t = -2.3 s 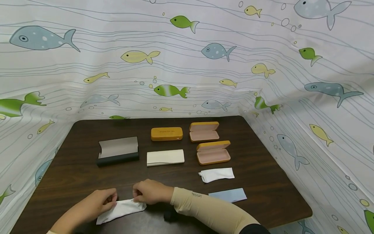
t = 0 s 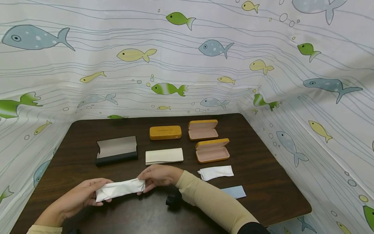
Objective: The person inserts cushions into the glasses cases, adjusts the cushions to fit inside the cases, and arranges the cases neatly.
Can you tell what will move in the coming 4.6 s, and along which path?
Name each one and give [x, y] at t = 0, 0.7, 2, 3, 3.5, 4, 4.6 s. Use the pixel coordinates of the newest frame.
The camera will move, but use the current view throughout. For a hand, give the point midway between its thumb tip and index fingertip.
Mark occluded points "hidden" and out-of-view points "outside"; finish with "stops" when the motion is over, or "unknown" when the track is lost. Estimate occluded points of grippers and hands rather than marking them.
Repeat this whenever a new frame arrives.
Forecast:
folded white cloth: [120, 189] [118, 175] [111, 151] [114, 151] stops
left hand: [104, 185] [94, 169] [87, 147] [86, 146] [90, 148] [84, 145] [83, 139]
right hand: [131, 183] [132, 172] [125, 146] [126, 146] [126, 146] [130, 142] [130, 135]

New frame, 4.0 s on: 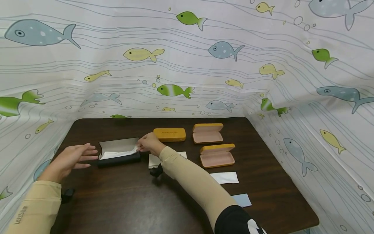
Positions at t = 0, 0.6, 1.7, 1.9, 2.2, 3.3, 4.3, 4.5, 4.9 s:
left hand: [87, 146] [86, 140] [100, 164] [107, 163] [117, 162] [140, 154] [167, 159] [176, 161] [188, 167]
right hand: [133, 144] [134, 136] [130, 161] [134, 160] [145, 156] [174, 148] [192, 148] [197, 148] [205, 148]

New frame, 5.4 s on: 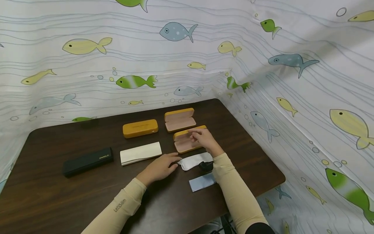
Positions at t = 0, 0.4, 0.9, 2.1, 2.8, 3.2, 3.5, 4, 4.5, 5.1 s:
folded white cloth: [196, 161] [196, 161] [196, 161] [198, 159] [199, 158] [198, 158] [196, 156] [195, 151] [192, 150] [191, 149]
left hand: [176, 163] [179, 171] [178, 171] [180, 165] [180, 164] [180, 164] [180, 164] [179, 155] [178, 152] [177, 152]
right hand: [187, 132] [195, 130] [202, 128] [205, 151] [206, 156] [206, 155] [205, 152] [202, 147] [200, 144] [199, 144]

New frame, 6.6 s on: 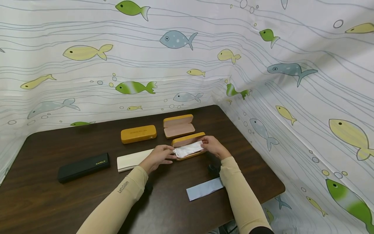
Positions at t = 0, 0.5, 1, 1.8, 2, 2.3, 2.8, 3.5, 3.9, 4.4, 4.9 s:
left hand: [170, 151] [171, 150] [170, 150] [173, 145] [174, 147] [175, 150] [175, 152] [173, 156] [174, 158] [180, 171] [184, 187]
right hand: [197, 144] [199, 144] [206, 137] [199, 136] [200, 138] [200, 141] [201, 142] [200, 145] [201, 146] [206, 157] [211, 170]

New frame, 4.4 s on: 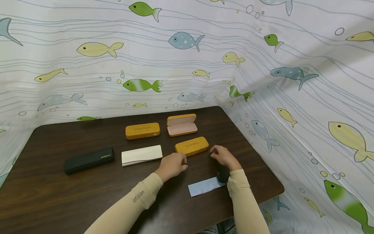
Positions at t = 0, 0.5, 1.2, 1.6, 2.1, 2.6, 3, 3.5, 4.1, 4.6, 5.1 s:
folded light blue cloth: [206, 186] [206, 186] [206, 186] [206, 185] [201, 178] [198, 172] [196, 167] [193, 161] [189, 155] [185, 151] [182, 147]
left hand: [183, 167] [186, 183] [188, 192] [188, 190] [185, 181] [183, 173] [182, 165] [178, 160] [173, 151] [169, 147] [163, 144]
right hand: [208, 155] [213, 168] [216, 179] [216, 178] [212, 174] [207, 168] [203, 163] [204, 155] [200, 152] [196, 146] [193, 143]

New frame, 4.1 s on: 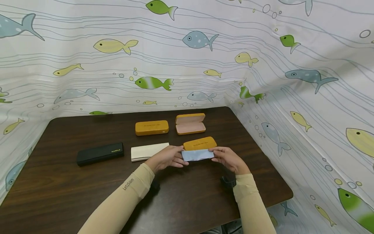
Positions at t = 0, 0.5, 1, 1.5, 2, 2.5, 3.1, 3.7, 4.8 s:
folded light blue cloth: [198, 155] [194, 150] [191, 146] [187, 141] [183, 138] [182, 136] [181, 131] [181, 127] [183, 128]
left hand: [181, 150] [178, 145] [172, 142] [167, 138] [163, 134] [161, 132] [160, 126] [160, 122] unknown
right hand: [209, 152] [205, 146] [202, 143] [198, 138] [195, 134] [193, 132] [191, 127] [191, 123] [192, 123]

